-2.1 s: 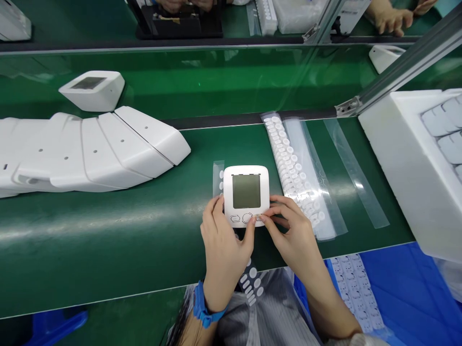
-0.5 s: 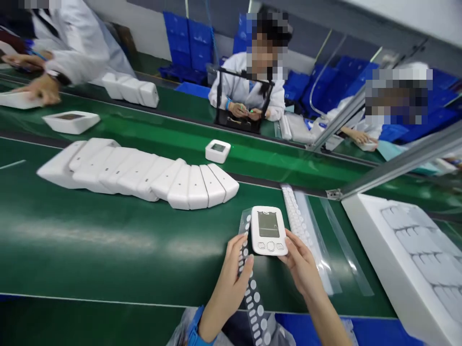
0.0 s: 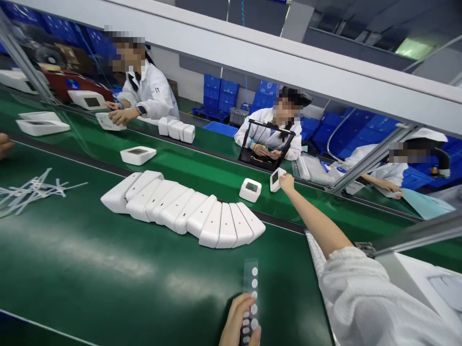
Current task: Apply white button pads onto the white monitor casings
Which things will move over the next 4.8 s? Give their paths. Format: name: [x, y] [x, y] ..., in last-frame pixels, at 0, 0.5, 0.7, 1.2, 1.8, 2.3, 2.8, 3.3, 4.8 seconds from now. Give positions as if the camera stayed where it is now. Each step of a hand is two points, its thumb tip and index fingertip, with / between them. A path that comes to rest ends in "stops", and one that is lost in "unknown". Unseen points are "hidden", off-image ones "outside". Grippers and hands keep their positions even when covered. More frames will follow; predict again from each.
white monitor casing with screen: [290, 221] [283, 181] [283, 181] hidden hidden hidden hidden hidden hidden
white monitor casing with screen: [250, 189] [256, 194] [262, 196] [297, 292] [293, 296] stops
clear strip of white button pads: [250, 306] [248, 303] [249, 325] outside outside outside [262, 344] outside [277, 343]
left hand: [256, 323]/[256, 301] [254, 320]/[255, 300] [256, 328]/[253, 297] [256, 342]/[249, 307] outside/[254, 307] [259, 344]/[255, 309] outside/[255, 311] outside/[255, 312] [284, 320]/[279, 291]

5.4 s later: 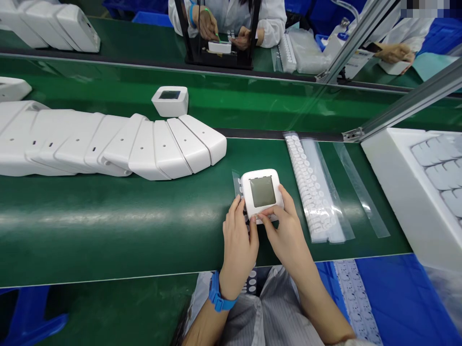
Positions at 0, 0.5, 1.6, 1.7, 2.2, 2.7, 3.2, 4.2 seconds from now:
white monitor casing with screen: [263, 195] [263, 195] [267, 196] [267, 196] [267, 196] [270, 194] [274, 193] [277, 193]
clear strip of white button pads: [245, 235] [246, 236] [246, 235] [246, 235] [245, 233] [258, 239] [261, 238] [262, 238]
left hand: [253, 217]/[247, 196] [254, 217]/[248, 196] [242, 234]/[238, 213] [243, 234]/[239, 213] [238, 231]/[235, 209] [268, 212]/[250, 189] stops
right hand: [263, 213]/[260, 219] [264, 213]/[266, 216] [252, 227]/[244, 229] [254, 226]/[245, 229] [270, 222]/[266, 226] [283, 207]/[280, 214] stops

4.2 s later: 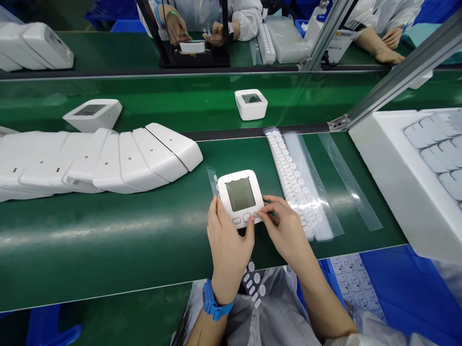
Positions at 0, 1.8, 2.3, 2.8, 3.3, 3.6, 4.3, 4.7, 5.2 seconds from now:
white monitor casing with screen: [241, 198] hidden outside hidden hidden hidden hidden hidden hidden
white monitor casing with screen: [251, 104] [251, 104] [251, 104] [288, 69] [236, 204] [241, 203] stops
white monitor casing with screen: [94, 114] [94, 114] [94, 114] [94, 114] [94, 114] [94, 114] [183, 89] [150, 167] [157, 196]
clear strip of white button pads: [238, 245] [206, 231] [200, 223] [194, 216] [174, 246] [167, 231] [162, 241] [149, 276] [123, 291]
left hand: [249, 215]/[224, 195] [208, 217]/[211, 198] unknown
right hand: [261, 210]/[259, 215] [227, 78]/[232, 81] [212, 51]/[221, 51] [289, 96]/[299, 73] [256, 196]/[213, 205] [181, 126]/[188, 120] [177, 108]/[186, 66] [180, 179]/[120, 150] [171, 205]/[130, 206]

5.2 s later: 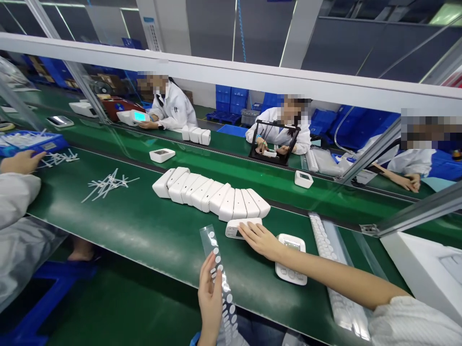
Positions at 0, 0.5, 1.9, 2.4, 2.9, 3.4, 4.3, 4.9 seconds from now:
white monitor casing with screen: [243, 229] [242, 230] [151, 207] stops
clear strip of white button pads: [221, 279] [209, 276] [173, 284] [241, 279] [265, 275] [270, 276] [272, 280] [272, 284]
left hand: [218, 267]/[216, 255] [205, 269]/[202, 255] [169, 285]/[163, 272] [242, 282]/[235, 260] [265, 287]/[252, 260] [266, 287]/[259, 259] [264, 289]/[269, 273] [265, 284]/[272, 280]
right hand: [251, 238]/[236, 229] [254, 235]/[250, 219] [150, 222]/[157, 211] [251, 278]/[246, 279] [273, 284]/[268, 284] [277, 280]/[275, 279] [280, 281]/[279, 279] [281, 280]/[282, 276]

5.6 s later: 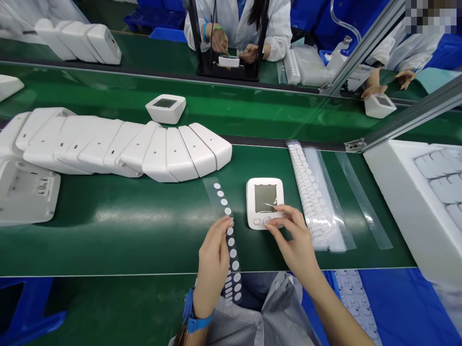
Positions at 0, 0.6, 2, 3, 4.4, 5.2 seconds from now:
clear strip of white button pads: [229, 240] [239, 233] [240, 231] [238, 229] [241, 230] [242, 230]
left hand: [224, 234]/[231, 221] [244, 222]/[247, 216] [246, 236]/[249, 238] [238, 230]/[242, 235] [249, 220]/[246, 209] [250, 220]/[246, 209]
right hand: [267, 226]/[265, 229] [269, 224]/[265, 225] [251, 236]/[253, 247] [248, 236]/[247, 241] [262, 220]/[260, 225] [262, 219]/[259, 225]

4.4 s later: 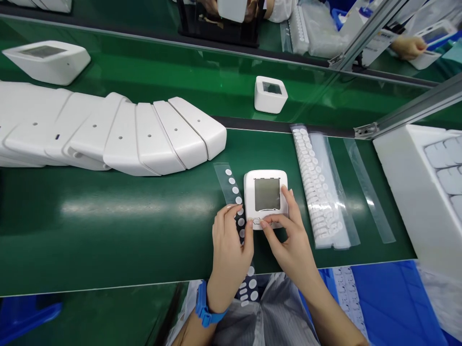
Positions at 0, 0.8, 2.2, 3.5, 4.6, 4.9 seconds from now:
white monitor casing with screen: [271, 94] [271, 94] [325, 98] [359, 143] stops
right hand: [264, 221]/[261, 226] [264, 220]/[261, 226] [316, 104]/[345, 95] [361, 170]/[373, 143] [267, 222]/[263, 223] [268, 221]/[263, 222]

